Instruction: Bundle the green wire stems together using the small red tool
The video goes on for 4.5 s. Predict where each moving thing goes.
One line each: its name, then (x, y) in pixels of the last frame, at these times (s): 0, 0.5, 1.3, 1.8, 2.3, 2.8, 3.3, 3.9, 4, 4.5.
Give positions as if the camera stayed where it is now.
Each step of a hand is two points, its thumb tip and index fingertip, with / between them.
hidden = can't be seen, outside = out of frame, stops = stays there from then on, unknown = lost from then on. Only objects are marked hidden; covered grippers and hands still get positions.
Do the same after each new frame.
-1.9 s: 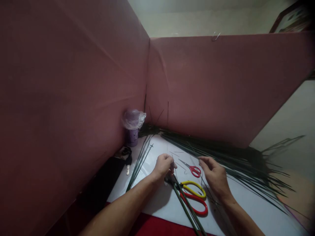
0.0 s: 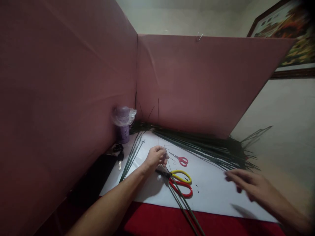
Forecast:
long split green stem: (176, 191) (170, 178) (186, 178) (177, 175) (176, 174) (177, 177) (176, 177) (177, 175) stops
left hand: (167, 152)/(166, 153) (157, 140)/(156, 142) (183, 169)/(183, 173) (178, 161)/(177, 166) (173, 157)/(171, 160) (172, 159)/(171, 159) (175, 161)/(171, 161) (172, 159)/(171, 161) (172, 159)/(171, 161) (171, 158)/(168, 161)

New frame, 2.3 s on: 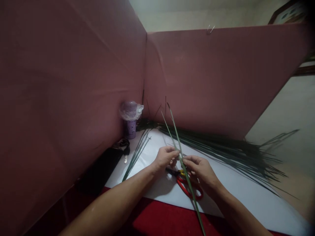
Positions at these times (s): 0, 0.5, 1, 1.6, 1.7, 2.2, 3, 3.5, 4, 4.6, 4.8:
left hand: (181, 152)/(179, 156) (180, 154)/(179, 155) (183, 156)/(178, 157) (179, 155)/(179, 156) (180, 154)/(178, 157) (179, 154)/(175, 156) (178, 153)/(175, 157) (177, 146)/(177, 147) (179, 149)/(179, 151) (178, 148)/(178, 151) (177, 147)/(176, 150)

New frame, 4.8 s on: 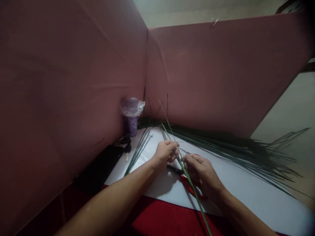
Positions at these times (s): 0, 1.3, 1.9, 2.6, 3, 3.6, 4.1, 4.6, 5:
small red scissors: (186, 152) (197, 160) (196, 154) (188, 155) (187, 157) (189, 156) (184, 157) (186, 157) (190, 155)
left hand: (179, 143)/(179, 146) (182, 151)/(181, 152) (184, 149)/(182, 149) (182, 149)/(180, 148) (180, 152)/(178, 148) (184, 146)/(183, 147) (182, 147)/(179, 146) (182, 150)/(180, 146) (181, 149)/(179, 146)
right hand: (184, 156)/(184, 162) (202, 165)/(199, 164) (199, 158)/(196, 153) (187, 158)/(187, 155) (183, 159)/(184, 155) (185, 158)/(185, 152) (185, 161)/(183, 156) (187, 160)/(185, 156) (193, 158)/(189, 152)

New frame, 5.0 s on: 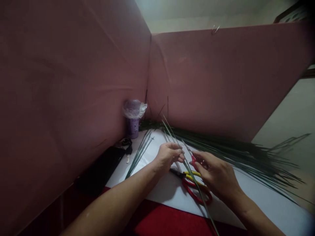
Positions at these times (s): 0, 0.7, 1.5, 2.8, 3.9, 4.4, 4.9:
right hand: (196, 162)/(191, 155) (195, 163)/(191, 157) (193, 164)/(190, 158) (192, 165)/(191, 162) (192, 164)/(192, 161) stops

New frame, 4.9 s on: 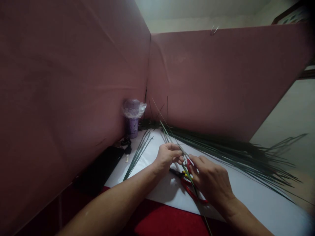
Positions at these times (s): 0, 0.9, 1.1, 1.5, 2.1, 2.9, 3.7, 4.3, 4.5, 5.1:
left hand: (184, 153)/(180, 150) (189, 157)/(186, 156) (188, 156)/(185, 154) (186, 156)/(183, 152) (185, 156)/(184, 150) (184, 155)/(182, 149) (185, 155)/(182, 153) stops
right hand: (192, 163)/(191, 163) (192, 162)/(192, 162) (194, 161)/(192, 156) (192, 160)/(191, 156) (193, 161)/(190, 156) (192, 162)/(189, 156) (191, 164)/(190, 160) (191, 165)/(189, 164) stops

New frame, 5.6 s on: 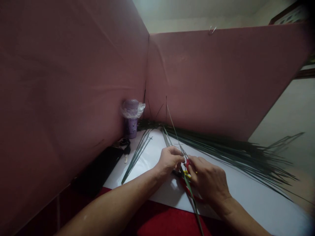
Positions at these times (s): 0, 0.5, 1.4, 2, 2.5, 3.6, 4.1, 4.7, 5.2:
small red scissors: (188, 163) (190, 160) (186, 164) (188, 162) (192, 159) (195, 156) (190, 157) (188, 162) (186, 161)
long split green stem: (186, 178) (185, 177) (185, 178) (187, 179) (187, 179) (194, 186) (187, 182) (179, 184) (178, 184)
left hand: (185, 160)/(182, 156) (186, 159)/(184, 155) (184, 160)/(182, 157) (187, 163)/(184, 159) (186, 162)/(185, 158) (196, 173)/(193, 175) (186, 151)/(187, 152) (185, 154)/(183, 152) (184, 154)/(181, 153)
right hand: (191, 164)/(190, 164) (193, 161)/(192, 159) (190, 165)/(190, 165) (191, 164)/(191, 166) (194, 162)/(192, 162) (189, 156)/(191, 152) (188, 160)/(188, 151) (184, 163)/(183, 158) (185, 164)/(181, 158)

